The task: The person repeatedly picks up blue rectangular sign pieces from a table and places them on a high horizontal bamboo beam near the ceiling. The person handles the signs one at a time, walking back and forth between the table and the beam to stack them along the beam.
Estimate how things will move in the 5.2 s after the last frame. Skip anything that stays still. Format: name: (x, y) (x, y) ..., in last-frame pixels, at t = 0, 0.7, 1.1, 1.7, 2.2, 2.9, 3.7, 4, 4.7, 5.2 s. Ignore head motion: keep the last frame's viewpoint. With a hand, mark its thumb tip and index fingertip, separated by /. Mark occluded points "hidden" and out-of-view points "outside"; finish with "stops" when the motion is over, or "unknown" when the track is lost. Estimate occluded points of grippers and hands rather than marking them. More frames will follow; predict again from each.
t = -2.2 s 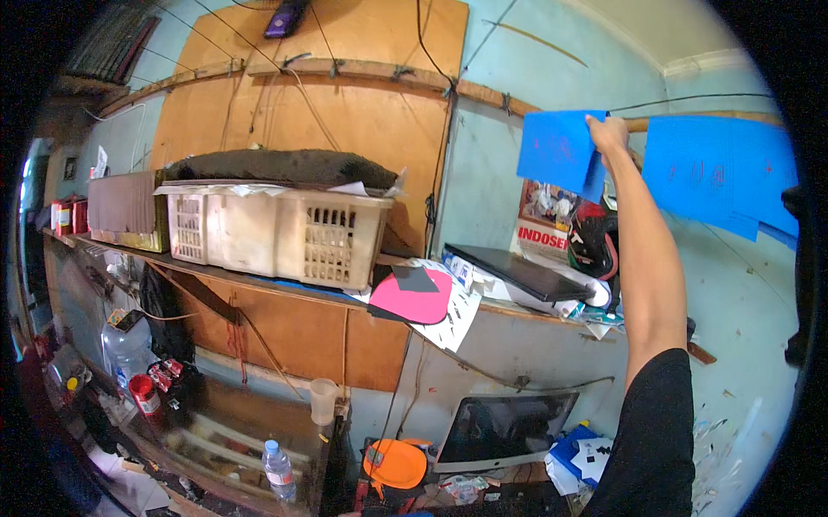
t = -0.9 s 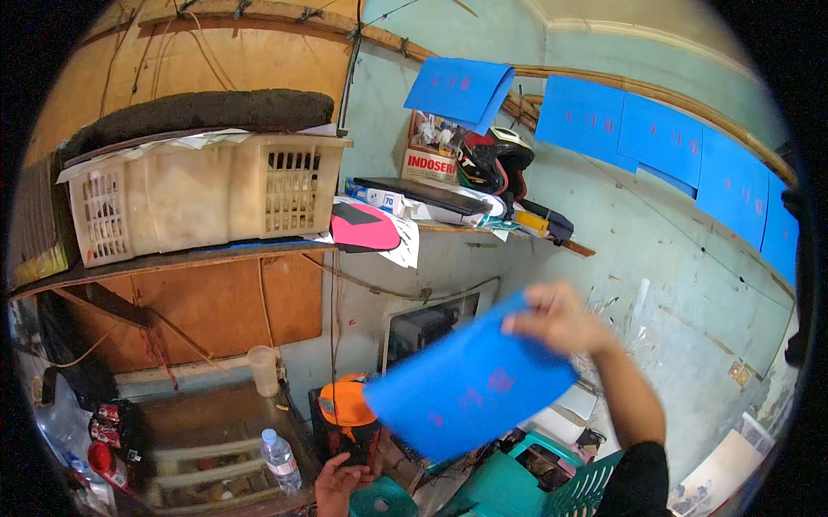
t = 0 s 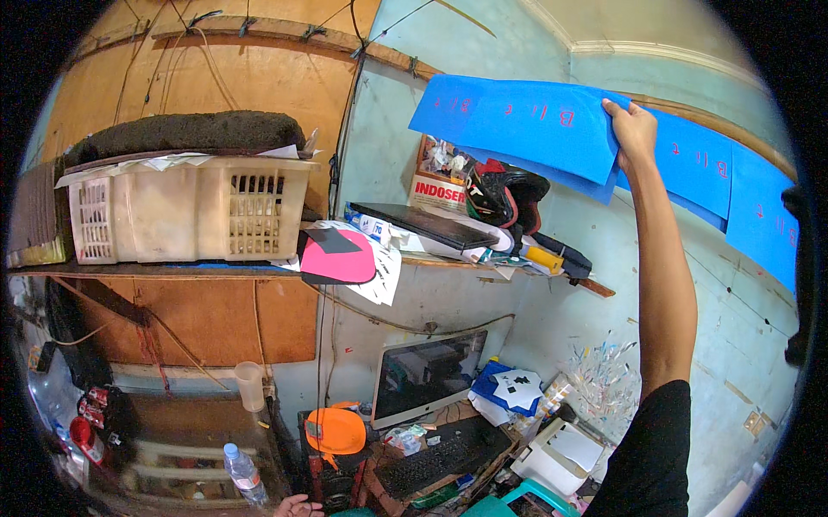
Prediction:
left hand: (305, 507)/(307, 498) outside unknown
right hand: (604, 102)/(604, 104) (503, 351)/(500, 339) outside unknown

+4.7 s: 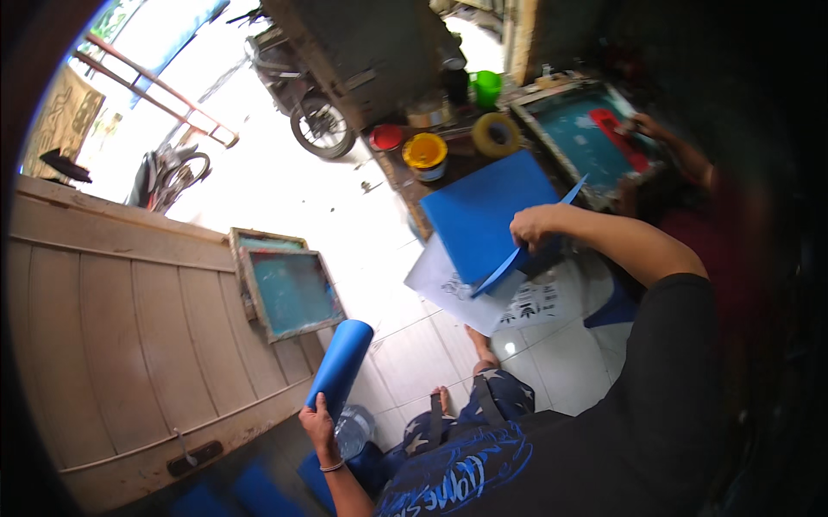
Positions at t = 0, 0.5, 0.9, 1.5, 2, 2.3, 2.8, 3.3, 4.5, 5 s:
blue sheet with red print: (340, 368) (402, 369) (568, 411) (696, 453) (729, 454) (739, 451) (748, 459) (740, 462) hidden hidden
blue sheet with red print: (524, 248) (572, 450) outside outside hidden hidden hidden hidden hidden hidden
left hand: (318, 392)/(323, 392) (388, 395)/(379, 393) (580, 430)/(567, 424) (706, 450)/(703, 446) (734, 449)/(732, 445) (745, 447)/(742, 446) (751, 455)/(750, 452) (745, 453)/(745, 450) (735, 467)/(733, 468) (725, 482)/(723, 483)
right hand: (538, 252)/(527, 249) (618, 453)/(620, 441) outside outside unknown

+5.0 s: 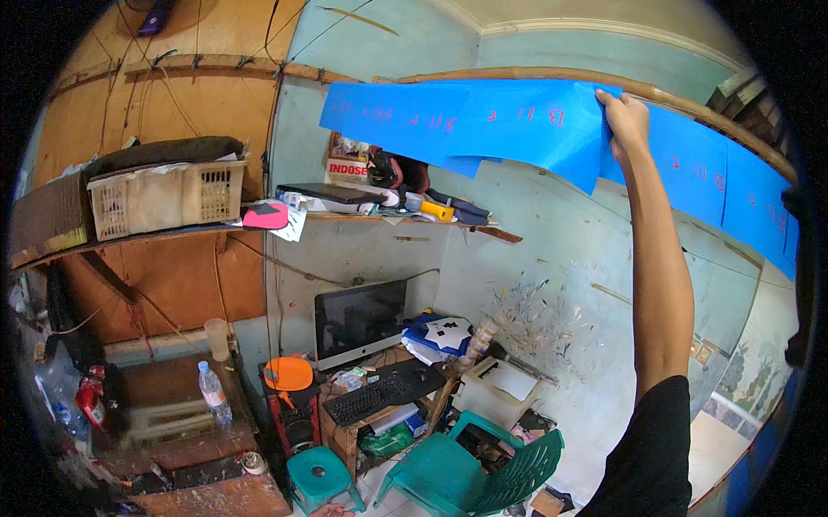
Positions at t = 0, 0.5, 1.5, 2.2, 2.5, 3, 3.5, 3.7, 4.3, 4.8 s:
blue sheet with red print: (533, 127) (541, 105) hidden hidden hidden hidden hidden hidden hidden hidden
left hand: (336, 512)/(343, 511) outside/(347, 516) outside unknown
right hand: (596, 85)/(599, 89) (592, 64)/(607, 72) (586, 290)/(604, 265) unknown

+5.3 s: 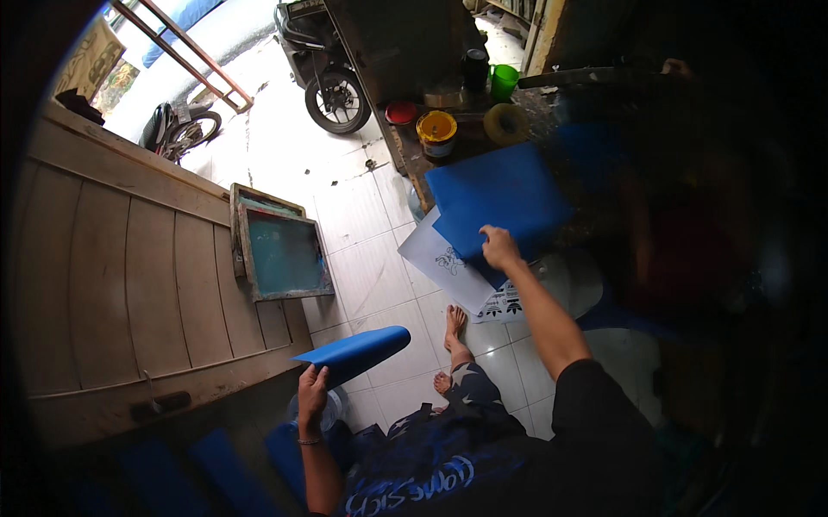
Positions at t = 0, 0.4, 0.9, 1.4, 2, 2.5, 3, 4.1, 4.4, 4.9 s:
blue sheet with red print: (356, 354) (349, 317) (352, 304) (452, 363) (579, 469) (630, 483) (678, 469) (691, 494) (683, 500) (680, 502)
blue sheet with red print: (498, 213) (491, 217) (538, 248) (574, 465) outside outside hidden hidden hidden hidden
left hand: (325, 367)/(331, 366) (312, 352)/(318, 348) (309, 317)/(317, 315) (411, 346)/(411, 336) (585, 449)/(578, 445) (642, 469)/(637, 465) (686, 459)/(684, 456) (699, 490)/(698, 489) (695, 494)/(694, 493) (702, 490)/(700, 492)
right hand: (489, 242)/(482, 232) (488, 191)/(478, 189) (545, 263)/(541, 261) (589, 463)/(592, 459) outside outside unknown

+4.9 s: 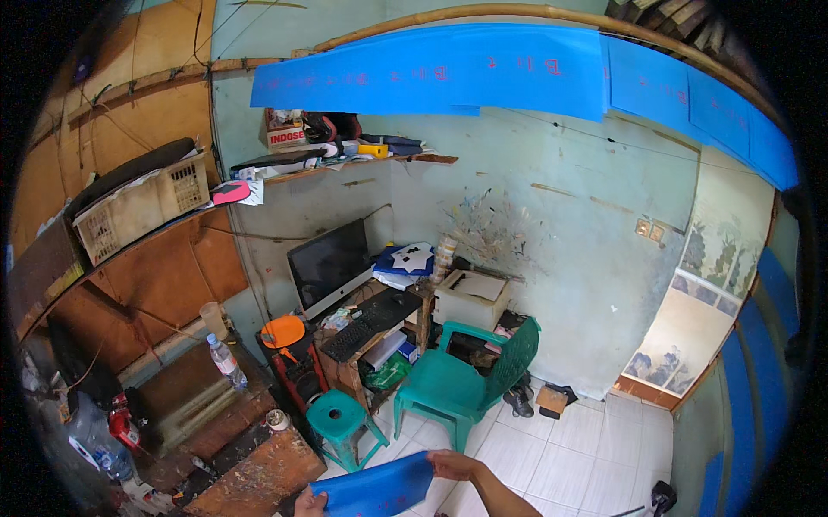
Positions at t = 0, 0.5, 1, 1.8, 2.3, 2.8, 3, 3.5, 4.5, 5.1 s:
blue sheet with red print: (373, 487) (497, 320) (634, 72) (631, 96) stops
left hand: (321, 496)/(328, 492) (372, 491)/(377, 484) (428, 458)/(431, 453) (441, 498)/(441, 493) unknown
right hand: (430, 455)/(413, 461) (516, 232)/(517, 232) (672, 45)/(664, 46) (688, 187)/(683, 177) outside unknown

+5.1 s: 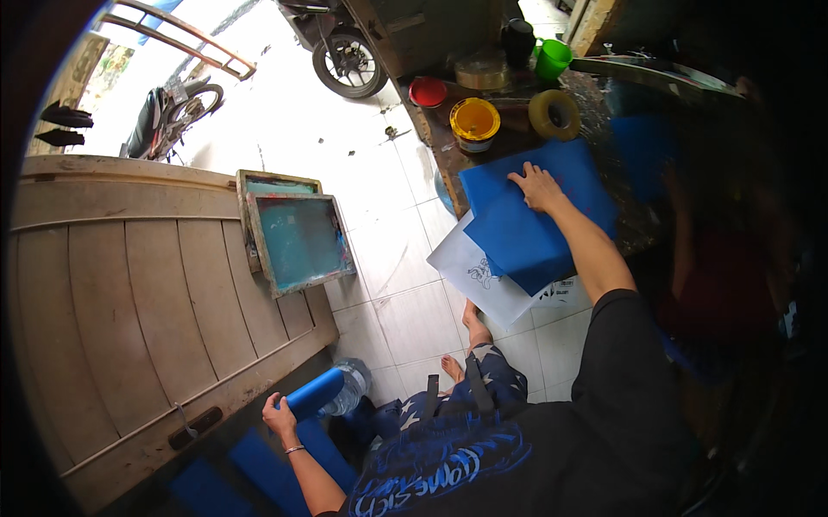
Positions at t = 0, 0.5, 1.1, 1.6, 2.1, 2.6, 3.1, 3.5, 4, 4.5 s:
blue sheet with red print: (310, 394) (321, 347) (376, 357) (506, 460) outside outside outside outside outside outside
blue sheet with red print: (530, 235) (546, 236) (549, 413) outside outside outside hidden hidden hidden hidden
left hand: (282, 398)/(276, 394) (281, 369)/(278, 365) (329, 345)/(326, 332) (500, 423)/(507, 412) (595, 496)/(609, 490) (638, 507)/(646, 505) (646, 516)/(653, 514) outside outside outside
right hand: (531, 197)/(513, 178) (548, 214)/(540, 212) (578, 446)/(579, 434) outside outside outside unknown

